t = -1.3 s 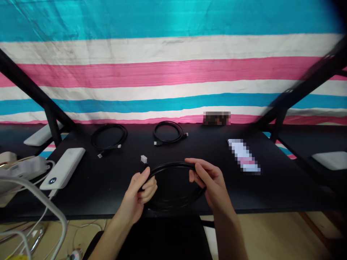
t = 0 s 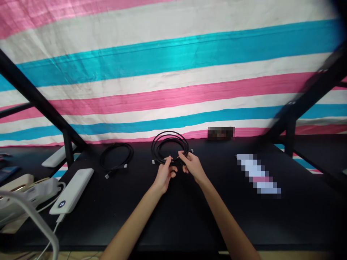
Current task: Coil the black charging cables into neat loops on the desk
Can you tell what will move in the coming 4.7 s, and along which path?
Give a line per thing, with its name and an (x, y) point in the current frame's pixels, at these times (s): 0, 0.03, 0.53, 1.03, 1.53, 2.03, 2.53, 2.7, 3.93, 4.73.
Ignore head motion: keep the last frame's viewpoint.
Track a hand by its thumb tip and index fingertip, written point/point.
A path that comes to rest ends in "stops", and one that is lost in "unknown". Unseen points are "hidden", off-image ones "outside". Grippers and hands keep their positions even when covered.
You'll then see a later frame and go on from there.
black cable with large plug: (117, 158) (117, 158) (117, 158) (122, 164) (141, 179) (138, 189) (155, 202) (158, 207) (164, 215) (158, 197)
left hand: (173, 156)/(174, 159) (174, 155)/(173, 157) (176, 162)/(180, 164) (136, 171)/(135, 164) (135, 185)/(134, 174) (122, 190)/(118, 178) (143, 203)/(142, 194) (142, 212)/(139, 210) (139, 196)/(141, 191) (135, 189)/(141, 190)
right hand: (179, 153)/(178, 154) (179, 152)/(178, 152) (182, 151)/(183, 149) (192, 151)/(192, 146) (177, 162)/(174, 160) (184, 203)/(178, 204) (176, 209)/(178, 197) (179, 207)/(181, 200) (192, 194)/(187, 194) (176, 196)/(169, 193)

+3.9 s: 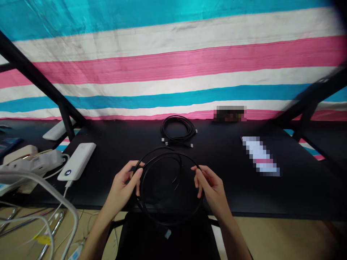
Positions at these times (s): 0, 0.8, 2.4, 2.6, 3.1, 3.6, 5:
black cable with large plug: (168, 186) (162, 170) (165, 181) (170, 181) (180, 176) (181, 178) (197, 182)
left hand: (142, 169)/(144, 165) (138, 162)/(144, 163) (88, 155)/(93, 152) (89, 154)/(93, 148) (77, 156)/(82, 149) (85, 153)/(98, 148) (172, 180)/(187, 178)
right hand: (195, 169)/(189, 170) (179, 171)/(172, 168) unknown

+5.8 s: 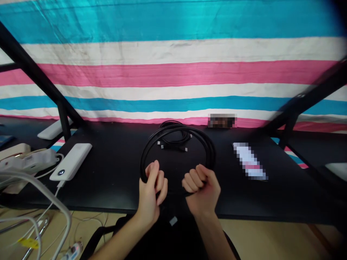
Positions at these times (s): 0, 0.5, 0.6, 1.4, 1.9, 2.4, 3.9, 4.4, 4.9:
black cable with large plug: (178, 159) (180, 180) (180, 181) (177, 174) (176, 184) (174, 182) (171, 173) (174, 183) (175, 186)
left hand: (158, 160)/(152, 181) (164, 169)/(158, 180) (164, 170)/(160, 178) (163, 171)/(162, 190) (166, 173)/(163, 179) (162, 169)/(159, 185) (157, 164)/(145, 185) (163, 171)/(148, 191) (158, 167)/(155, 187)
right hand: (201, 166)/(207, 183) (192, 169)/(191, 172) (194, 174)/(190, 175) (202, 161)/(195, 157) (186, 169)/(184, 158) (190, 166)/(187, 165) (196, 164)/(193, 174) (189, 171)/(186, 156) (189, 170)/(184, 162)

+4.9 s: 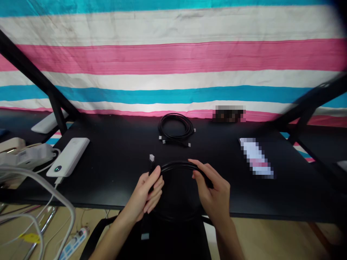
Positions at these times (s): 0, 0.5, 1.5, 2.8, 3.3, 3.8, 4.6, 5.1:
black cable with large plug: (179, 188) (178, 187) (171, 168) (178, 138) (177, 125) stops
left hand: (159, 166)/(156, 188) (155, 169)/(147, 191) (153, 164)/(149, 183) (178, 157)/(184, 158) (177, 136)/(179, 139) (154, 133)/(157, 138) (147, 138)/(150, 141) (148, 139)/(149, 141)
right hand: (195, 170)/(188, 161) (192, 170)/(188, 166) (175, 222)/(177, 178) (190, 151)/(186, 156) (185, 130)/(187, 145) (192, 131)/(193, 145) (198, 138)/(198, 143) (197, 138)/(198, 144)

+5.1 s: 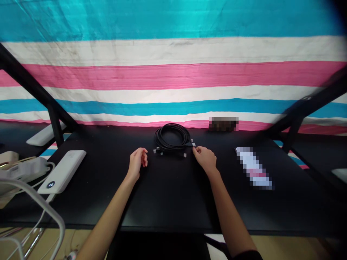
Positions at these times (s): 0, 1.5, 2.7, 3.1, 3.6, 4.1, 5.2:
black coiled cable: (172, 139) (172, 139) (172, 139) (172, 139) (172, 139) (173, 139) (119, 141)
black cable with large plug: (172, 136) (172, 136) (172, 136) (172, 136) (172, 136) (173, 136) (119, 139)
black coiled cable: (173, 142) (173, 142) (173, 142) (173, 142) (173, 142) (173, 141) (121, 143)
left hand: (145, 150)/(147, 153) (146, 150)/(147, 153) (141, 149)/(143, 152) (140, 149)/(142, 151) (167, 160)/(168, 156) (172, 152)/(174, 146) (128, 156)/(127, 146)

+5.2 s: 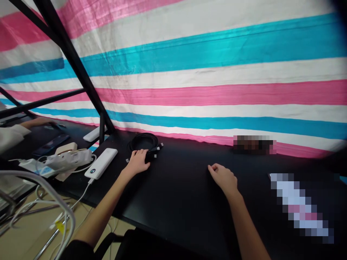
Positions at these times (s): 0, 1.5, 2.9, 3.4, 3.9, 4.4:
black cable with large plug: (144, 144) (191, 173) (187, 174) (186, 177) (195, 171) (194, 172)
left hand: (149, 160)/(150, 151) (190, 194)/(196, 189) (177, 198)/(176, 197) (166, 191)/(173, 189) (142, 174)/(147, 172) (117, 164)/(123, 162)
right hand: (209, 166)/(211, 172) (213, 153)/(194, 166) (202, 158)/(196, 161) (203, 158)/(197, 159) (215, 154)/(206, 155) (219, 153)/(209, 157)

